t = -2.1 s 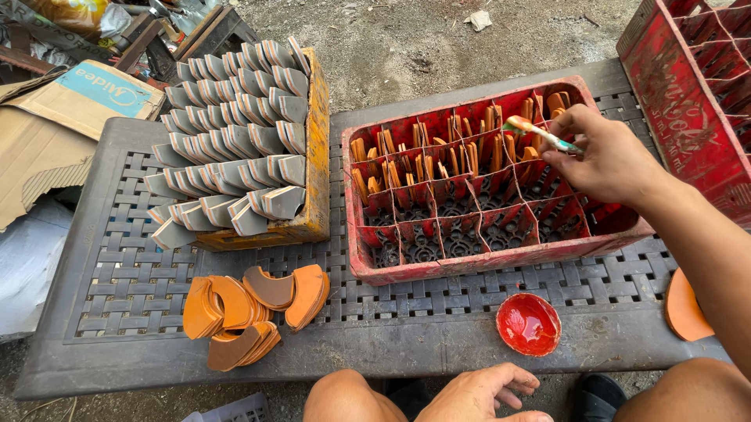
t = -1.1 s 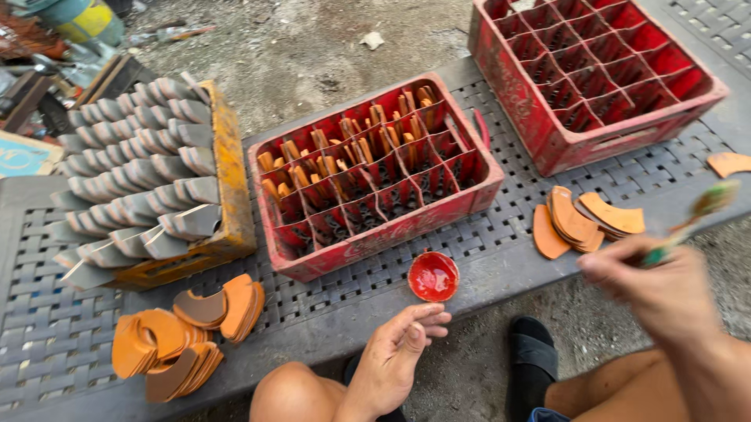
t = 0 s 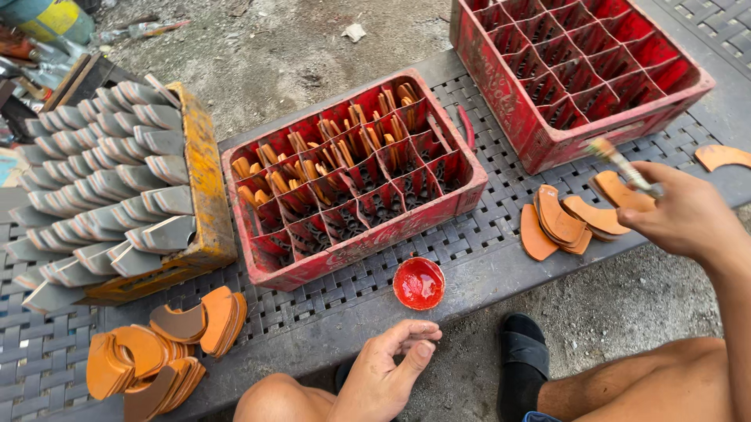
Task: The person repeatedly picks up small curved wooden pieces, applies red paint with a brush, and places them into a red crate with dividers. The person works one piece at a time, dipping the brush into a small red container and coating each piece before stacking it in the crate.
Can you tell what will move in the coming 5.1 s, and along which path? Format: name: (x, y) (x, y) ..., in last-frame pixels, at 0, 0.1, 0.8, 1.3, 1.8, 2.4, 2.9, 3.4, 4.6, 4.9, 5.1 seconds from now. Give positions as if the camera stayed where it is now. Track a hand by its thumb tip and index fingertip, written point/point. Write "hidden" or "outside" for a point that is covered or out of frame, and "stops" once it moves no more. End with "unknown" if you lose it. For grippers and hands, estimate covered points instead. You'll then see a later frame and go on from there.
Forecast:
green and white toothbrush: (625, 168) (647, 177) (419, 261) (426, 264) (438, 252) (436, 253) (442, 250) (437, 276) (435, 303) (461, 281) (478, 270)
small stack of curved orange pieces: (622, 193) (584, 200) (393, 307) (396, 312) (401, 295) (414, 299) (414, 306) (359, 310) (407, 337) stops
left hand: (432, 344)/(437, 329) (439, 342)/(444, 324) (391, 313)/(399, 311) (407, 338)/(390, 337) (389, 311)/(390, 305) (417, 345)/(399, 320) (423, 351)/(405, 334) (364, 349)/(350, 327) (394, 384)/(390, 360) (395, 387)/(389, 362) (391, 380)/(386, 362)
right hand: (624, 219)/(636, 174) (589, 231)/(592, 188) (409, 294)/(397, 290) (404, 307)/(395, 270) (427, 274)/(398, 263) (420, 292)/(404, 246) (428, 286)/(411, 261) (453, 292)/(453, 265) (459, 305)/(452, 295) (479, 298)/(478, 283) (494, 293)/(491, 271)

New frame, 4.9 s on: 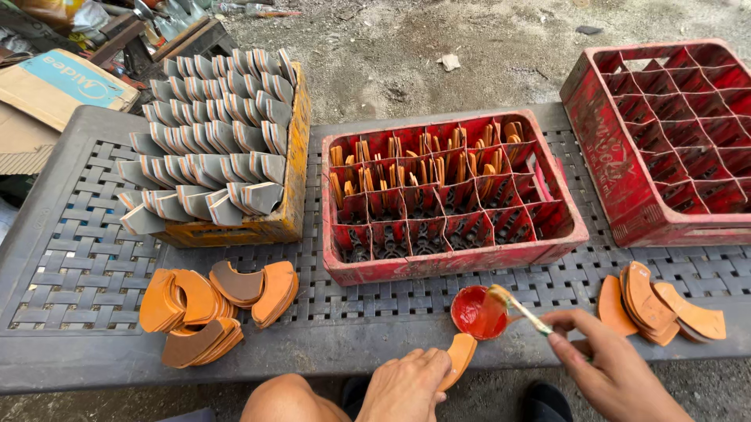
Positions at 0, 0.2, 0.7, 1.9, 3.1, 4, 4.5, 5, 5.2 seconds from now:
green and white toothbrush: (528, 314) (552, 308) (509, 346) (486, 329) (500, 312) (515, 300) (517, 295) (475, 326) (487, 309)
small stack of curved orange pieces: (459, 356) (458, 355) (419, 339) (446, 301) (456, 315) (475, 329) (462, 319) (443, 306) (444, 310)
left hand: (436, 400)/(438, 373) (435, 391)/(436, 373) (411, 379)/(404, 352) (427, 322)/(430, 293) (458, 369)/(442, 320) (475, 386)/(465, 338) (450, 359)/(452, 321) (429, 336)/(431, 301) (428, 339)/(431, 304)
right hand: (547, 337)/(545, 322) (567, 336)/(565, 314) (533, 369)/(517, 346) (502, 344)/(490, 326) (504, 337)/(492, 292) (477, 348)/(482, 289) (506, 336)/(497, 284) (499, 339)/(488, 325) (498, 323)/(496, 304)

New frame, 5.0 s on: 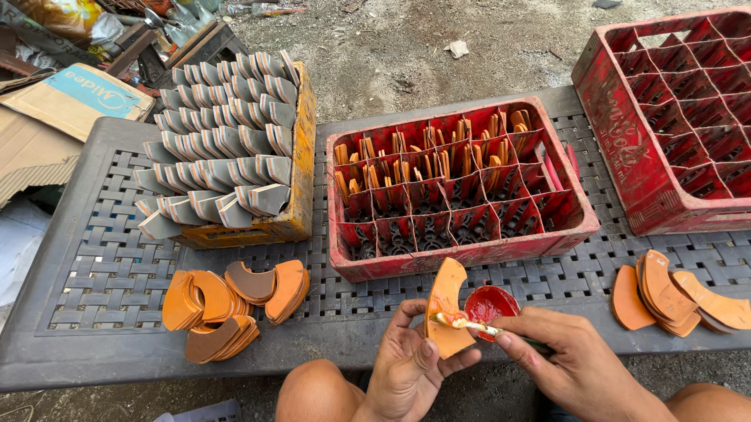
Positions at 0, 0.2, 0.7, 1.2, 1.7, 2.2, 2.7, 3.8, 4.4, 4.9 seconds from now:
green and white toothbrush: (479, 327) (492, 309) (488, 319) (550, 266) (507, 310) (709, 229) (525, 278) (507, 293) (564, 293) (516, 281)
small stack of curved orange pieces: (446, 307) (447, 312) (450, 315) (455, 320) (459, 320) (451, 322) (451, 317) (458, 325) (473, 316) (472, 327)
left hand: (431, 338)/(434, 302) (430, 341)/(435, 305) (435, 345)/(443, 310) (439, 349)/(445, 312) (443, 351)/(449, 312) (433, 353)/(439, 310) (435, 347)/(439, 310) (442, 355)/(450, 310) (481, 356)/(451, 311) (464, 367)/(455, 312)
right hand: (503, 340)/(493, 325) (503, 324)/(501, 304) (504, 333)/(500, 311) (557, 278)/(563, 258) (518, 325)/(520, 302) (696, 255)/(701, 244) (541, 298)/(547, 279) (524, 311)/(531, 290) (584, 315)/(582, 281) (526, 295)/(532, 279)

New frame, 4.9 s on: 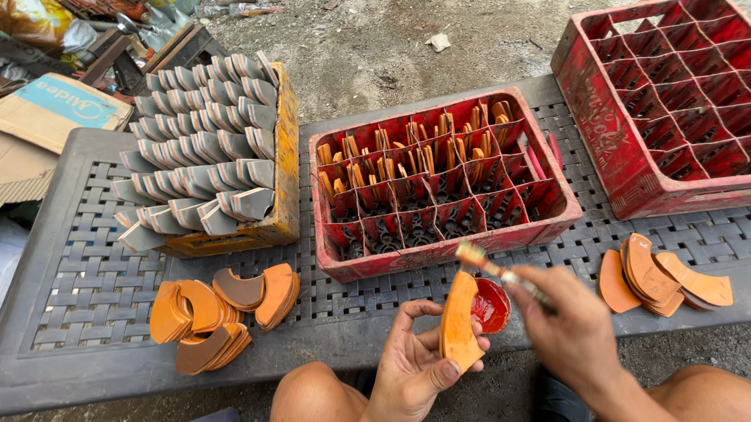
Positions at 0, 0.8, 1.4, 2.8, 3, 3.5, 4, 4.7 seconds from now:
green and white toothbrush: (502, 273) (460, 334) (499, 275) (513, 263) (618, 242) (472, 336) (505, 299) (479, 311)
small stack of curved orange pieces: (460, 321) (439, 300) (442, 305) (450, 312) (447, 310) (444, 304) stops
left hand: (453, 362)/(443, 307) (442, 341)/(398, 284) (443, 342)/(413, 297) (446, 343)/(418, 296) (445, 343)/(416, 294) (448, 344)/(397, 281) (449, 339)/(395, 281) (445, 337)/(395, 285)
right hand: (512, 286)/(518, 270) (492, 351)/(488, 335) (520, 293)/(527, 279) (535, 283)/(541, 265) (601, 269)/(615, 257) (494, 351)/(489, 328) (522, 316)/(523, 296) (499, 329)/(500, 306)

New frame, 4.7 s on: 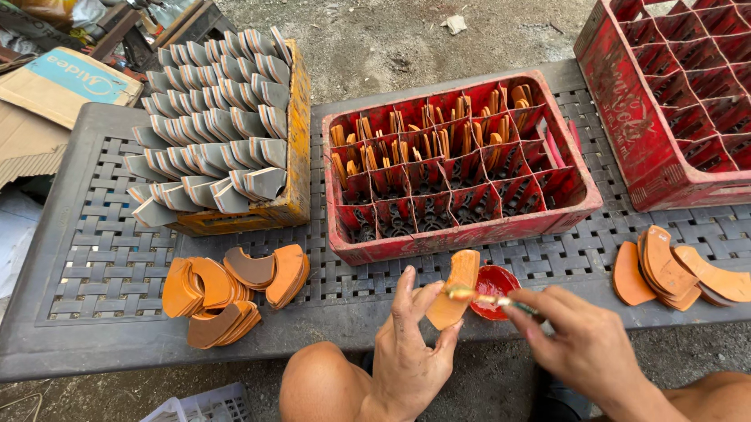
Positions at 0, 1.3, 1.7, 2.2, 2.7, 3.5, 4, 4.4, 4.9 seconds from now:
green and white toothbrush: (493, 300) (542, 356) (520, 299) (513, 311) (502, 285) (523, 300) (503, 283) (517, 285) (498, 292)
small stack of curved orange pieces: (455, 290) (471, 314) (457, 312) (475, 330) (476, 336) (473, 335) (465, 330) (459, 296) (457, 294)
left hand: (457, 325)/(409, 271) (492, 344)/(486, 291) (449, 326)/(480, 312) (468, 351)/(494, 330) (477, 368)/(498, 348) (469, 363)/(495, 343) (465, 358)/(485, 321) (459, 320)/(438, 291) (456, 322)/(441, 294)
right hand: (512, 318)/(514, 295) (498, 352)/(526, 326) (530, 329)/(531, 304) (528, 310)/(533, 311) (532, 304)/(536, 295) (533, 302)/(539, 302) (522, 295)/(528, 286) (537, 299)/(540, 281) (515, 306)/(518, 292)

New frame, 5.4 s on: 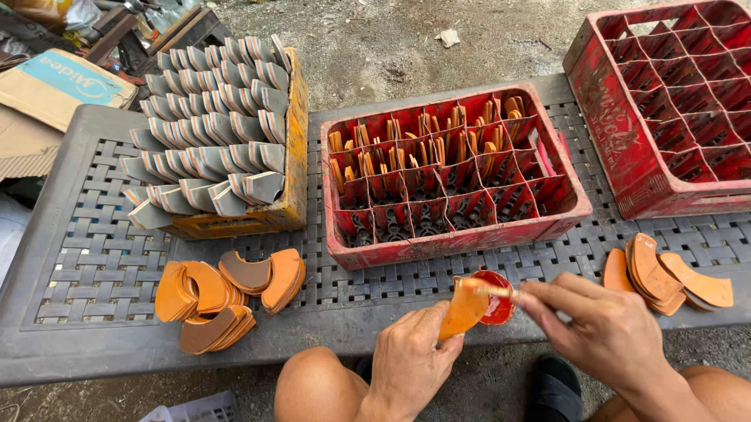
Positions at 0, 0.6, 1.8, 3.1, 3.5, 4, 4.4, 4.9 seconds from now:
green and white toothbrush: (499, 292) (500, 288) (533, 238) (536, 304) (540, 281) (515, 71) (453, 107) (442, 138)
small stack of curved orange pieces: (464, 309) (463, 312) (456, 301) (416, 297) (419, 281) (463, 130) (453, 147) (445, 151)
left hand: (458, 336)/(449, 302) (460, 338)/(446, 302) (454, 329)/(437, 299) (428, 313)/(429, 283) (417, 319)/(419, 259) (478, 344)/(485, 323) (472, 338)/(485, 332) (474, 344)/(487, 337)
right hand: (518, 300)/(523, 285) (520, 301)/(526, 285) (554, 260)/(556, 243) (457, 311)/(452, 279) (453, 302)/(454, 276) (477, 125)/(475, 118) (457, 148)/(457, 138) (454, 161)/(460, 144)

